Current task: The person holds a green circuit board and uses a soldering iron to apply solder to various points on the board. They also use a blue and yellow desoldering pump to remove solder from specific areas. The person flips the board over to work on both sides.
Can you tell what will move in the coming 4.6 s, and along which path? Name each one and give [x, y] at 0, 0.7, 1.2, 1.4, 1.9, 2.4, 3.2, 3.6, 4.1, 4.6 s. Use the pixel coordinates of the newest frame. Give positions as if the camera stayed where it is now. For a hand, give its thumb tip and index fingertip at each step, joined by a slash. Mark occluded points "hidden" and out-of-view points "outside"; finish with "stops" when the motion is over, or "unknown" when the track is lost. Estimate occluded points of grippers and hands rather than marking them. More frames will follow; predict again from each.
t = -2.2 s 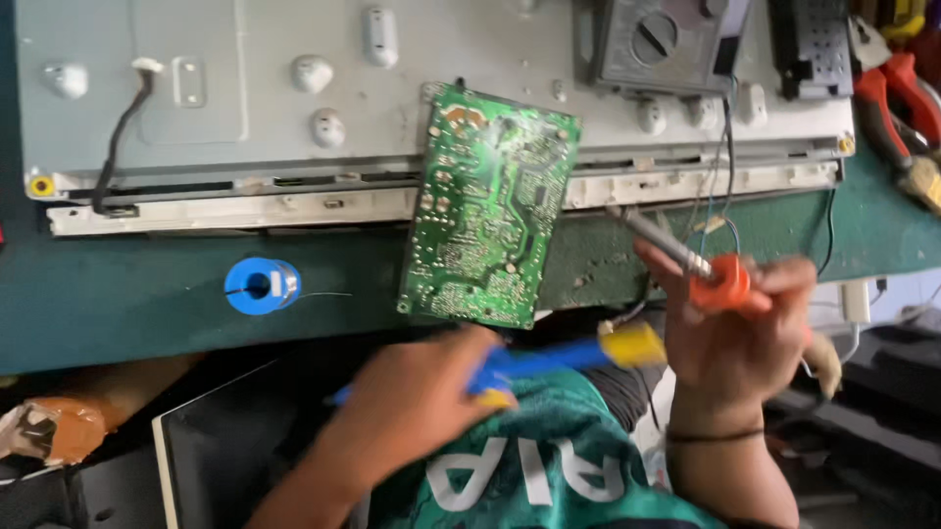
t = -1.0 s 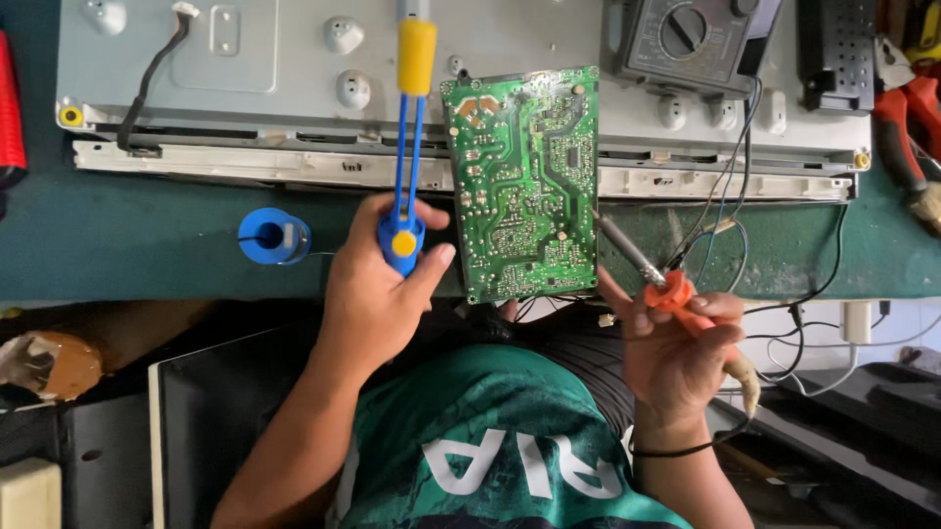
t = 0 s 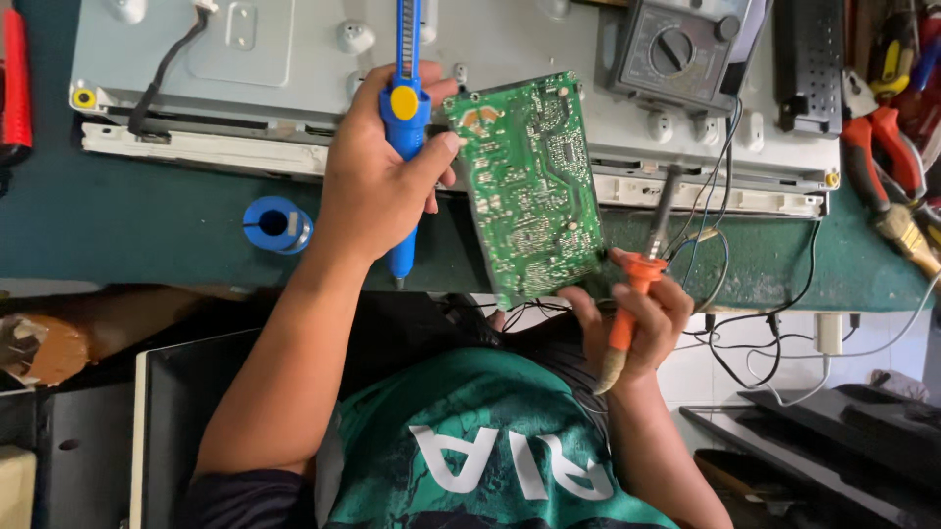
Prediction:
orange-handled soldering iron: [643, 270] [661, 273] [664, 308] [647, 309] [600, 297] [603, 318] [572, 309] stops
blue and yellow desoldering pump: [404, 106] [381, 183] [239, 236] [290, 280] [413, 306] [360, 270] [395, 251] stops
blue spool of solder wire: [276, 225] [276, 225] [282, 226] [350, 266] [465, 318] [410, 262] [430, 244] stops
left hand: [450, 136]/[440, 81] [428, 192]/[416, 143] [311, 245]/[250, 215] [377, 296]/[308, 251] [493, 363]/[438, 290] [450, 285]/[352, 235] [458, 263]/[386, 219] stops
right hand: [569, 300]/[620, 296] [590, 294]/[647, 301] [692, 367]/[694, 328] [654, 347]/[643, 330] [546, 359]/[604, 334] [628, 364]/[646, 325] [593, 334]/[593, 321] [592, 339]/[595, 322] stops

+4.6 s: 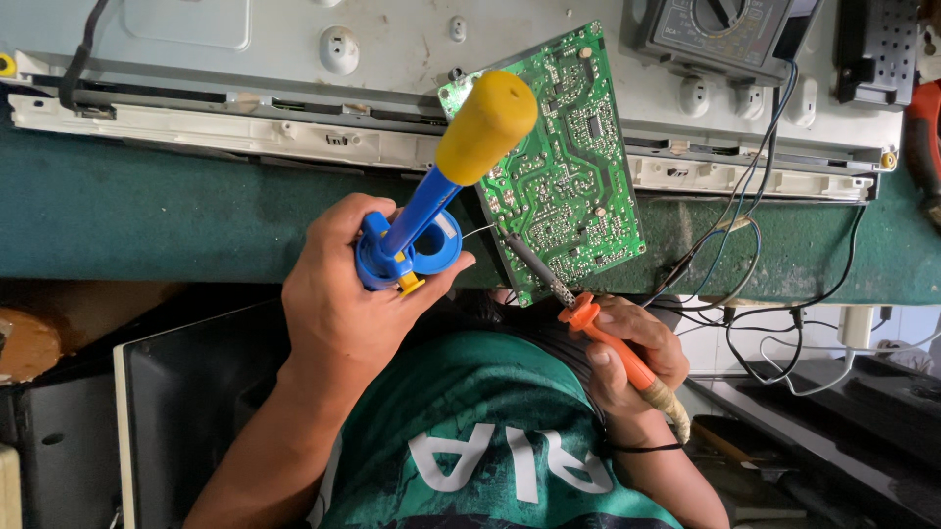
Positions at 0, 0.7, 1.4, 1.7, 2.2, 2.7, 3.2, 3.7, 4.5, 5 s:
blue and yellow desoldering pump: [388, 248] [399, 242] [403, 243] [413, 239] [319, 224] [179, 232] [346, 292] [427, 271] [473, 284] [479, 283]
blue spool of solder wire: [432, 242] [440, 239] [442, 238] [447, 236] [352, 211] [328, 202] stops
left hand: [462, 262]/[377, 210] [469, 259]/[391, 207] [471, 260]/[393, 208] [474, 255]/[403, 204] [373, 235]/[315, 194] [222, 229]/[184, 188] [406, 414]/[367, 201] [492, 330]/[448, 188] [530, 406]/[483, 188] [536, 398]/[491, 187]

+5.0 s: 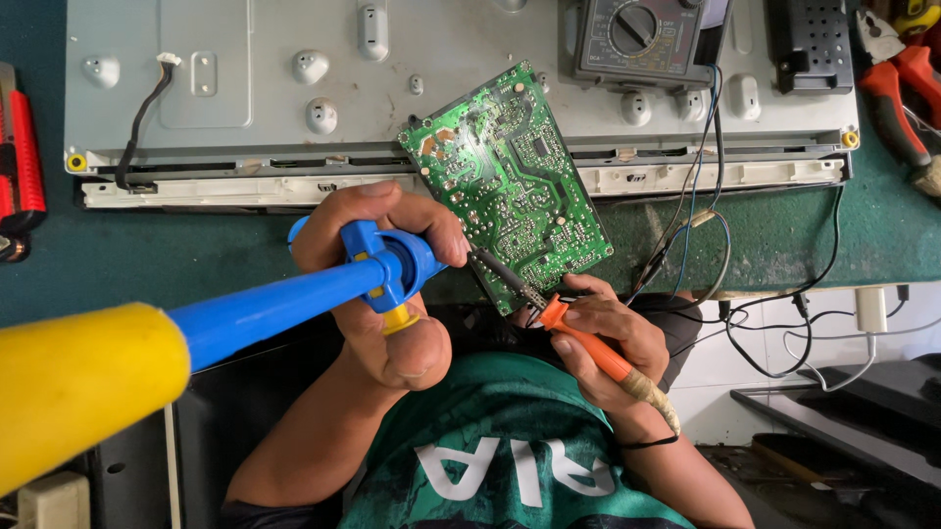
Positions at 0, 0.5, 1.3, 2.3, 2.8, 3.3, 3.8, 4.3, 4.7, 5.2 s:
orange-handled soldering iron: [554, 313] [552, 313] [552, 313] [557, 316] [703, 332] [640, 332] [588, 322] [575, 326] [566, 325] [561, 326]
blue and yellow desoldering pump: [373, 273] [375, 269] [384, 266] [410, 281] [487, 385] [516, 385] [273, 268] [310, 285] [373, 286] [378, 289]
blue spool of solder wire: [297, 231] [297, 231] [297, 231] [297, 231] [297, 231] [297, 231] [309, 248] [356, 279] [413, 289] [416, 293]
left hand: [417, 355]/[387, 203] [423, 347]/[388, 202] [430, 347]/[394, 198] [445, 338]/[410, 232] [515, 454]/[492, 367] [533, 456]/[511, 373] [324, 274]/[274, 247] [382, 305]/[337, 263] [440, 322]/[399, 275] [442, 326]/[400, 280]
right hand: [560, 340]/[572, 325] [560, 338]/[572, 325] [558, 338]/[570, 325] [563, 342]/[572, 326] [762, 384]/[740, 354] [674, 380]/[672, 344] [607, 345]/[616, 330] [589, 348]/[601, 338] [578, 348]/[586, 336] [571, 350]/[581, 334]

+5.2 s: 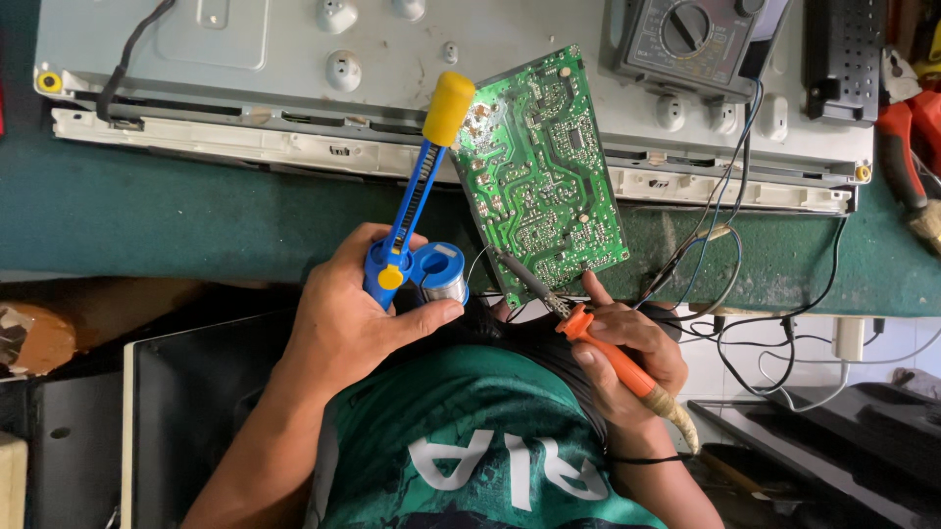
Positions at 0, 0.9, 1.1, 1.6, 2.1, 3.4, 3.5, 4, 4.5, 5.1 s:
blue and yellow desoldering pump: [390, 264] [397, 252] [396, 253] [400, 251] [407, 249] [403, 250] [406, 251] [407, 248] [351, 245] [239, 227]
blue spool of solder wire: [440, 273] [447, 268] [447, 270] [451, 270] [456, 269] [452, 267] [454, 267] [456, 266] [392, 249] [329, 217]
left hand: [455, 311]/[412, 257] [462, 305]/[418, 257] [462, 305]/[420, 257] [465, 304]/[423, 256] [470, 300]/[429, 257] [468, 301]/[426, 251] [469, 301]/[427, 253] [471, 300]/[428, 252] [408, 279]/[355, 229] [337, 259]/[226, 181]

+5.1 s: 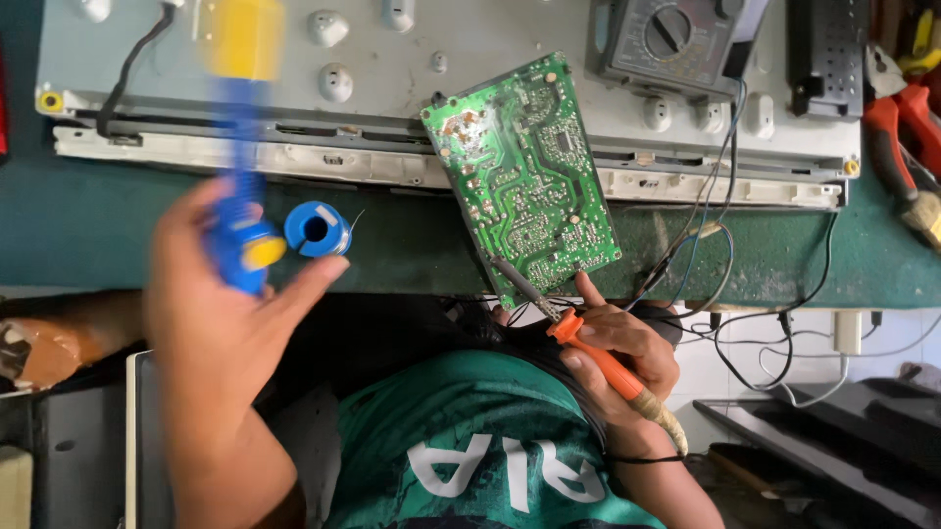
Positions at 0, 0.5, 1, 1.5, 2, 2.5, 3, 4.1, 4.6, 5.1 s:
orange-handled soldering iron: [566, 326] [571, 326] [571, 326] [571, 326] [571, 326] [570, 327] [570, 328] [617, 334] [681, 360] [713, 342]
blue and yellow desoldering pump: [240, 235] [254, 310] [394, 285] [435, 291] [447, 290] [443, 282] [447, 278] [387, 321] [511, 389] [508, 383]
left hand: [336, 265]/[227, 191] [218, 485]/[273, 229] [411, 415]/[387, 217] [457, 413]/[429, 227] [468, 408]/[439, 224] [471, 397]/[435, 218] [468, 400]/[438, 212] [389, 446]/[366, 257] [531, 472]/[511, 362] [542, 429]/[510, 367]
right hand: [570, 357]/[585, 339] [572, 352]/[587, 340] [572, 353]/[589, 342] [572, 352]/[587, 342] [571, 351]/[587, 341] [571, 352]/[586, 342] [570, 353]/[586, 341] [618, 363]/[634, 345] [738, 423]/[710, 377] [780, 418]/[757, 366]

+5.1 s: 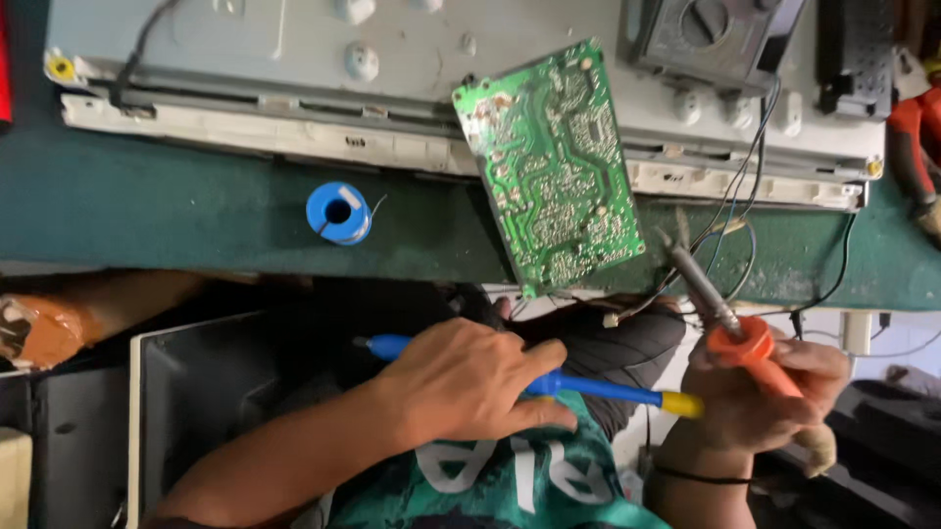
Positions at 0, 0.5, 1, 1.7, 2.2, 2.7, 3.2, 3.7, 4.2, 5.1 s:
orange-handled soldering iron: [740, 342] [665, 350] [588, 375] [607, 355] [583, 343] [573, 340] [572, 345] [574, 344] [575, 344] [640, 471]
blue and yellow desoldering pump: [532, 381] [570, 399] outside [304, 142] [394, 183] [453, 182] [502, 201] [537, 205] [563, 226] [436, 385]
left hand: [570, 428]/[533, 364] [590, 485]/[583, 368] outside [291, 220]/[334, 99] [374, 284]/[423, 111] [457, 283]/[467, 107] [520, 313]/[511, 124] [558, 317]/[542, 134] [595, 312]/[570, 167] [572, 516]/[544, 420]
right hand: [811, 420]/[783, 367] [718, 390]/[688, 359] [628, 371]/[628, 352] [605, 383]/[622, 370] [585, 363]/[603, 361] [569, 362]/[584, 358] [566, 367]/[583, 361] [569, 369]/[582, 362] [570, 367]/[581, 362] [695, 528]/[680, 483]

